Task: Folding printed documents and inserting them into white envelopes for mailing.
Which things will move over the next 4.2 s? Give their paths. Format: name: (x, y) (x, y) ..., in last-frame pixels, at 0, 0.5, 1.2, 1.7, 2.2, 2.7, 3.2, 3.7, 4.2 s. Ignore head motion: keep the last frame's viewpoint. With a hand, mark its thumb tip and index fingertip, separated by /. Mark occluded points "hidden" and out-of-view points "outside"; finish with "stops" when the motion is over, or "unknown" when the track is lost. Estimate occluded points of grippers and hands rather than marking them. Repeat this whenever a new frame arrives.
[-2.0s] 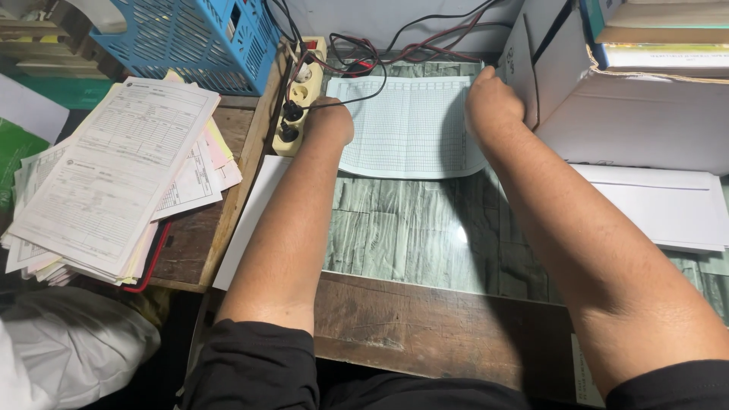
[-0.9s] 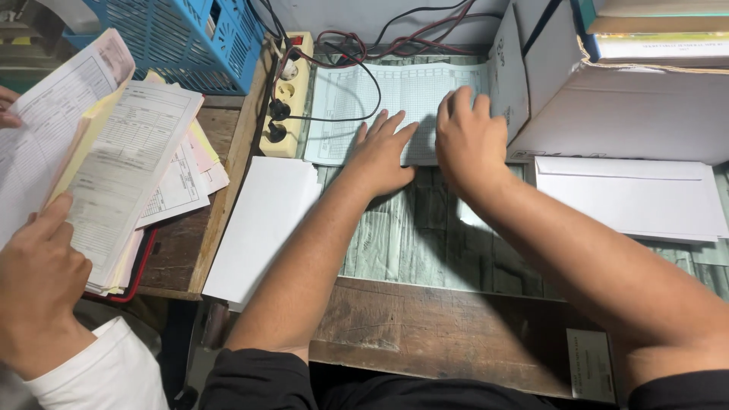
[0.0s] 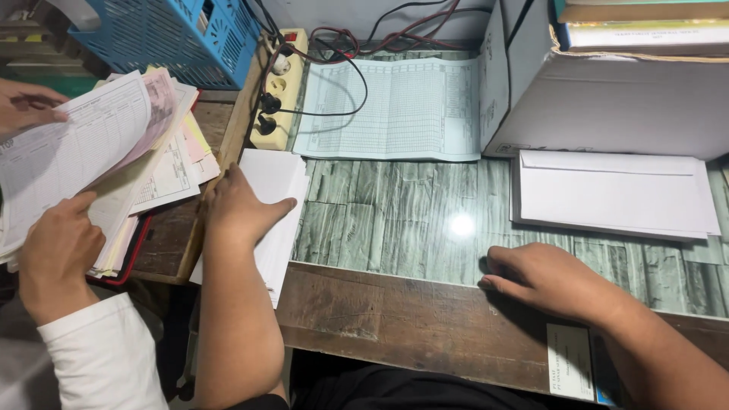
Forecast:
white envelope: (263, 191) (257, 196) (466, 247) (465, 246) (469, 247) (472, 248) (457, 234) (468, 241) (487, 235)
white creased printed form: hidden hidden hidden hidden hidden hidden (532, 231) (460, 246) (468, 237)
left hand: (295, 200)/(228, 163) (284, 199)/(242, 135) (442, 198)/(428, 209) (455, 205)/(446, 215) (470, 218)/(442, 213) (474, 220)/(444, 206) (443, 199)/(405, 156) (429, 225)/(459, 237) (450, 212)/(457, 237)
right hand: (484, 283)/(499, 276) (483, 282)/(500, 276) (495, 240)/(492, 215) (485, 256)/(471, 237) (482, 263)/(481, 227) (480, 262)/(483, 227) (556, 211)/(556, 201) (490, 247)/(494, 235) (492, 242)/(502, 209)

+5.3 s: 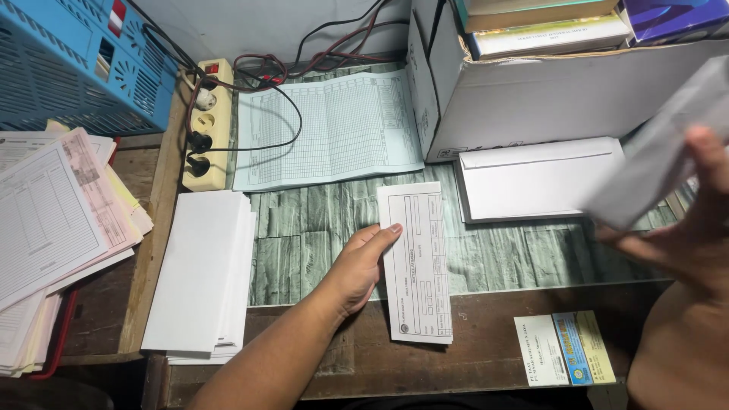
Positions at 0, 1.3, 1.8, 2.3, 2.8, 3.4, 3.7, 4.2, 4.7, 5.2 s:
white envelope: (670, 146) (547, 182) stops
white creased printed form: (415, 262) (418, 265) (420, 255) (424, 261) (442, 281) (447, 247) (454, 227) (449, 210) (425, 290) (390, 298)
left hand: (399, 227)/(412, 226) (403, 231)/(419, 234) (405, 225)/(411, 234) (418, 276)/(423, 234) (438, 297)/(427, 215) (432, 268)/(432, 252) (391, 225)/(386, 213) (351, 204)/(350, 193) (294, 284)/(306, 287) (298, 319)/(309, 323)
right hand: (605, 217)/(697, 138) (574, 216)/(558, 195) (447, 274)/(445, 233) (453, 252)/(450, 217) (443, 323)/(436, 214) (474, 292)/(457, 199) (503, 260)/(488, 196) (526, 236)/(496, 185) (537, 274)/(503, 254) (487, 308)/(456, 312)

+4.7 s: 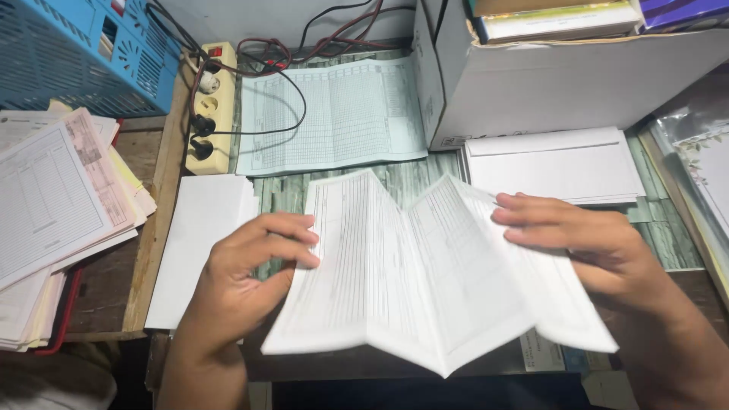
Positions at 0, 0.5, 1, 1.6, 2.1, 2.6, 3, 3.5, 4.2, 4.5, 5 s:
white creased printed form: (433, 270) (394, 282) (391, 287) (394, 296) (394, 292) (419, 306) (430, 299) stops
left hand: (301, 262)/(314, 265) (303, 301)/(314, 305) (363, 293)/(327, 230) (404, 339)/(394, 262) (373, 310)/(335, 239) (377, 322)/(349, 248) (438, 349)/(435, 275) (371, 302)/(386, 262) (442, 342)/(427, 254) (434, 344)/(412, 254) (369, 336)/(339, 258)
right hand: (544, 257)/(511, 237) (491, 293)/(460, 297) (431, 311)/(425, 261) (407, 316)/(396, 259) (413, 304)/(425, 233) (450, 328)/(456, 251) (457, 320)/(463, 244) (457, 320)/(464, 246) (431, 313)/(428, 249) (427, 320)/(434, 249) (487, 306)/(486, 258)

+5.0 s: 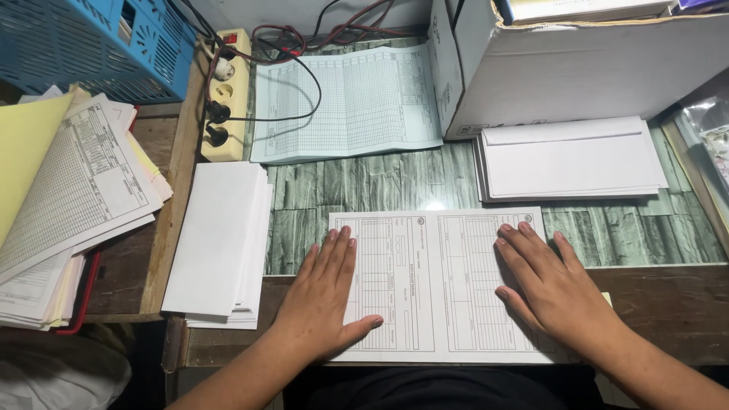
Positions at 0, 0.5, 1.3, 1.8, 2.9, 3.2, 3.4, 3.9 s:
white creased printed form: (439, 285) (438, 282) (439, 283) (439, 292) (296, 81) (325, 127) (337, 148) (346, 168)
left hand: (381, 318)/(353, 240) (426, 347)/(411, 262) (388, 372)/(404, 314) (366, 367)/(380, 333) (203, 137)/(212, 131) (248, 195)/(267, 135) (266, 215)/(290, 162) (293, 226)/(309, 216)
right hand: (500, 292)/(501, 243) (456, 342)/(455, 263) (489, 367)/(473, 306) (518, 366)/(494, 318) (428, 80)/(418, 73) (407, 128)/(394, 119) (413, 149)/(392, 140) (430, 163)/(401, 170)

